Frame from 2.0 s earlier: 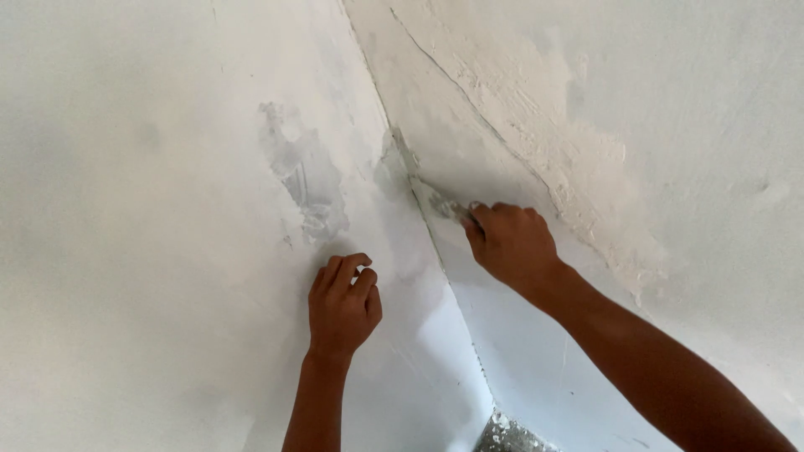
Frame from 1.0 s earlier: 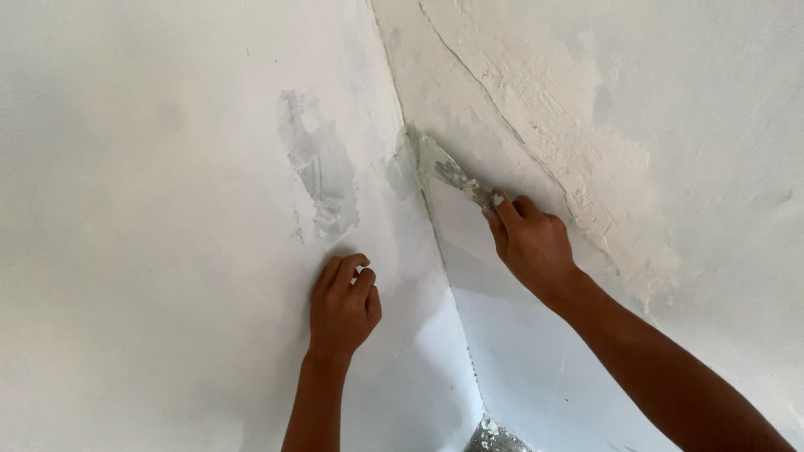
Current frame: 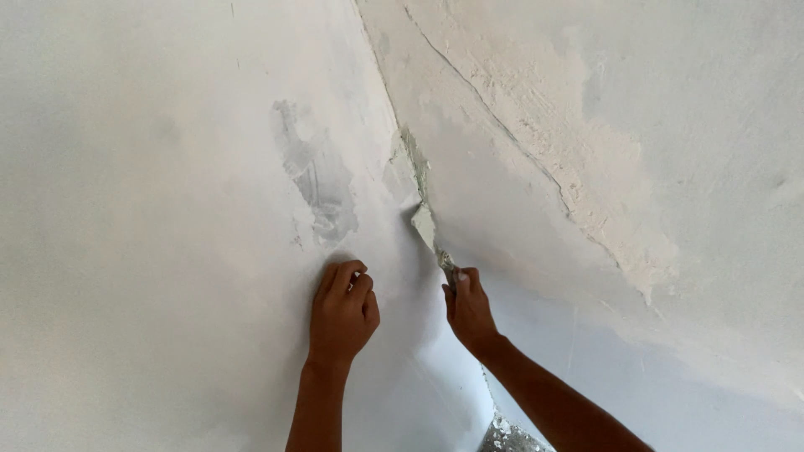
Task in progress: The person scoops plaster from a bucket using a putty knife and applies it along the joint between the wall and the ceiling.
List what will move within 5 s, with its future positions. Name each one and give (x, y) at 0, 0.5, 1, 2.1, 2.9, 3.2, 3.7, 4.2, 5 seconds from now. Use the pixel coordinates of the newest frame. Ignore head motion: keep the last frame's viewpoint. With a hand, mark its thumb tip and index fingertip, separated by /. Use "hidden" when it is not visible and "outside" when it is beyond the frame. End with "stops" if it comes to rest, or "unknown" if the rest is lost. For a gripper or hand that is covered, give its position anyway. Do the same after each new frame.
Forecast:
plaster-covered metal putty knife: (437, 249) (403, 269) (409, 260) (408, 224) (402, 229) (419, 239) (449, 215) (428, 210) (440, 201)
left hand: (360, 287)/(365, 290) (363, 281)/(369, 283) (359, 278)/(365, 280) (314, 255)/(319, 262) (311, 262)/(319, 270) (306, 266)/(314, 274) (310, 262)/(316, 273) (326, 264)/(333, 272) (341, 258)/(346, 268)
right hand: (446, 287)/(455, 275) (390, 316)/(401, 303) (411, 302)/(422, 286) (398, 276)/(418, 263) (385, 272)/(411, 252) (422, 293)/(434, 279) (485, 237)/(475, 224) (463, 235)/(446, 223) (467, 232)/(454, 216)

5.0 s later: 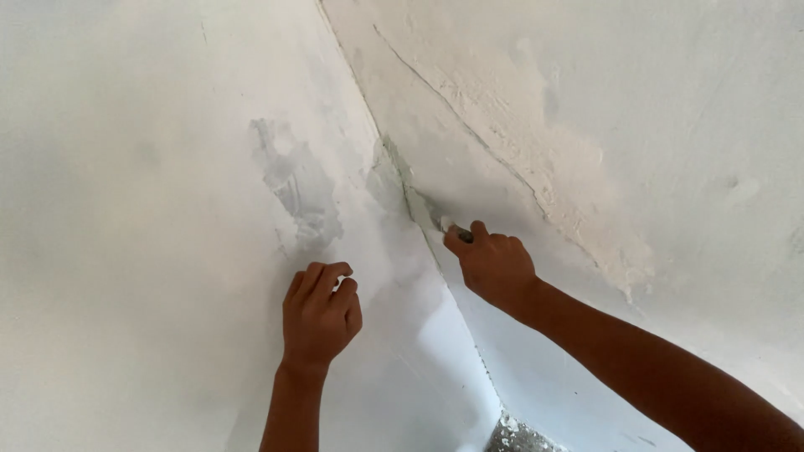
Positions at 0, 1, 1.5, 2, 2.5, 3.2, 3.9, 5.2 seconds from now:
plaster-covered metal putty knife: (437, 220) (434, 191) (434, 187) (431, 184) (433, 185) (428, 175) (444, 186) (426, 227)
left hand: (340, 282)/(345, 291) (341, 283)/(346, 291) (342, 284)/(347, 292) (344, 282)/(349, 289) (345, 283)/(350, 290) (351, 276)/(356, 282) (356, 268)/(362, 267) (347, 264)/(352, 270)
right hand: (466, 249)/(452, 233) (467, 224)/(452, 205) (467, 212)/(453, 198) (467, 214)/(453, 198) (470, 216)/(455, 200) (463, 205)/(445, 188) (477, 219)/(465, 199) (453, 255)/(454, 241)

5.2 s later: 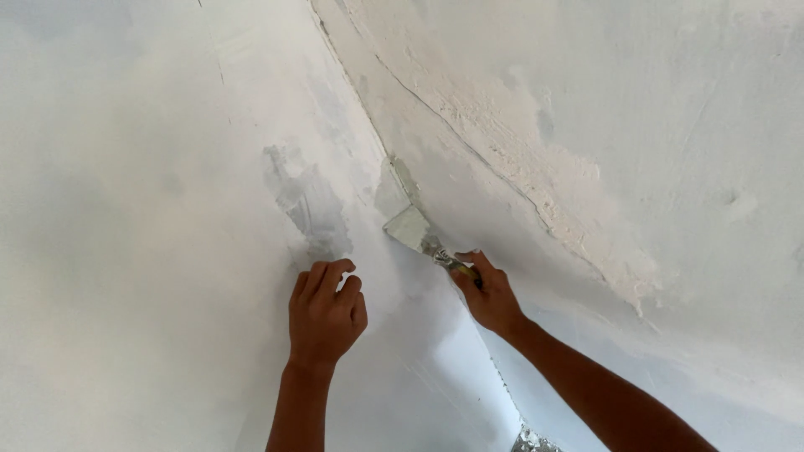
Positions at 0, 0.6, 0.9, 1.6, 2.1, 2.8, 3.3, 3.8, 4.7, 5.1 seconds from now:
plaster-covered metal putty knife: (430, 245) (439, 201) (449, 205) (434, 193) (446, 212) (446, 210) (429, 217) (426, 203) (438, 215) (435, 224)
left hand: (346, 286)/(351, 291) (349, 286)/(354, 291) (349, 289)/(353, 294) (345, 299)/(350, 303) (340, 300)/(345, 307) (339, 305)/(344, 311) (364, 282)/(369, 278) (356, 277)/(360, 275) (356, 279)/(360, 276) (346, 281)/(351, 281)
right hand: (458, 274)/(459, 259) (472, 226)/(457, 209) (481, 232)/(470, 215) (461, 224)/(451, 203) (471, 241)/(463, 219) (469, 241)/(462, 219) (460, 246)/(449, 227) (458, 234)/(445, 212) (462, 244)/(455, 223) (461, 252)/(452, 232)

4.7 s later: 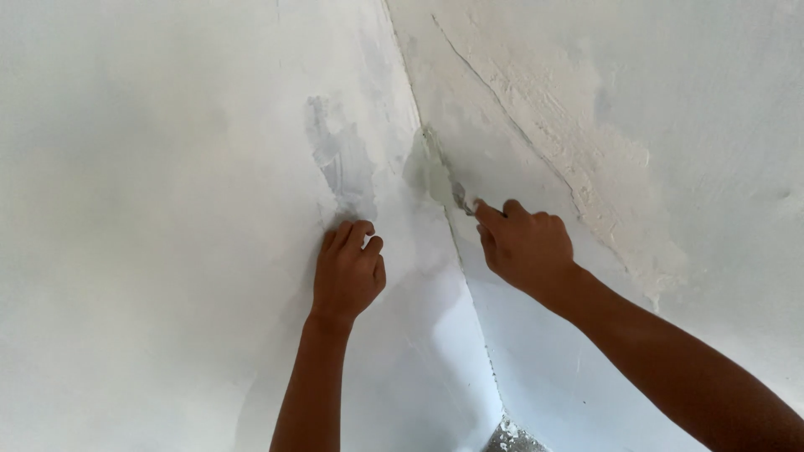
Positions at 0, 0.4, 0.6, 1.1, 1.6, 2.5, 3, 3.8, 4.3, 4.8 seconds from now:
plaster-covered metal putty knife: (461, 197) (456, 206) (457, 200) (470, 188) (472, 182) (472, 174) (464, 171) (474, 185) (471, 216) (471, 216)
right hand: (483, 228)/(477, 207) (479, 237)/(472, 216) (479, 232)/(472, 210) (492, 220)/(485, 198) (494, 212)/(485, 192) (490, 205)/(484, 181) (489, 202)/(476, 177) (493, 215)/(487, 194) (492, 246)/(487, 224) (491, 245)/(484, 225)

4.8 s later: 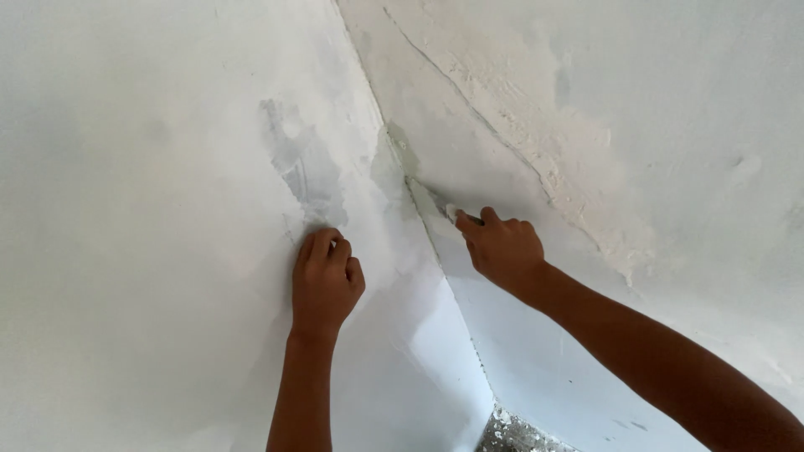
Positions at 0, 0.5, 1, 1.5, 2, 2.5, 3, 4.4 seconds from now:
plaster-covered metal putty knife: (443, 208) (456, 213) (468, 214) (467, 221) (479, 224) (494, 227) (476, 245) (469, 215)
left hand: (339, 256)/(345, 253) (341, 257)/(346, 252) (344, 255)/(349, 252) (349, 254)/(354, 254) (351, 255)/(357, 253) (346, 260)/(351, 260) (349, 265)/(352, 265) (351, 268)/(354, 267)
right hand: (467, 235)/(457, 215) (481, 237)/(472, 216) (493, 246)/(485, 222) (487, 248)/(480, 225) (502, 252)/(495, 228) (533, 256)/(531, 232) (508, 269)/(513, 250) (512, 235)/(489, 224)

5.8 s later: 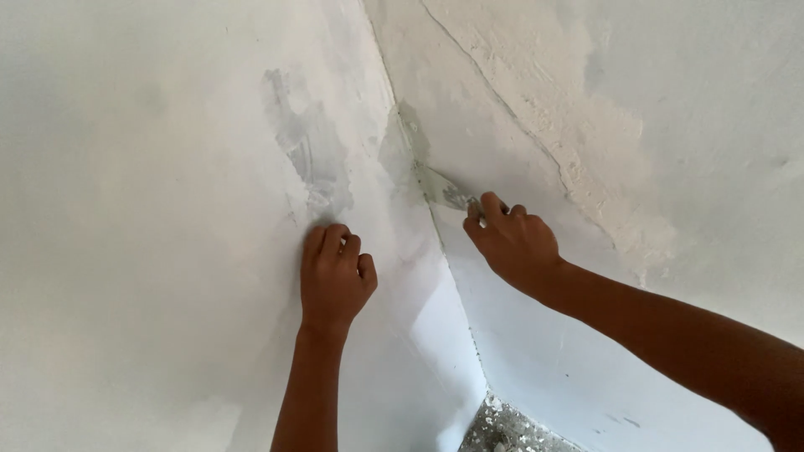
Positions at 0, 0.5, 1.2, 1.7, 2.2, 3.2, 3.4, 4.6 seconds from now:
plaster-covered metal putty knife: (461, 200) (462, 196) (443, 208) (449, 192) (457, 183) (451, 191) (458, 194) (437, 135)
left hand: (349, 253)/(352, 249) (367, 263)/(370, 261) (364, 262)/(367, 261) stops
right hand: (497, 229)/(480, 211) (503, 223)/(482, 205) (480, 236)/(467, 227) (491, 217)/(475, 202) (495, 208)/(476, 191) (487, 222)/(470, 204) (495, 223)/(476, 205) (473, 165)/(456, 146)

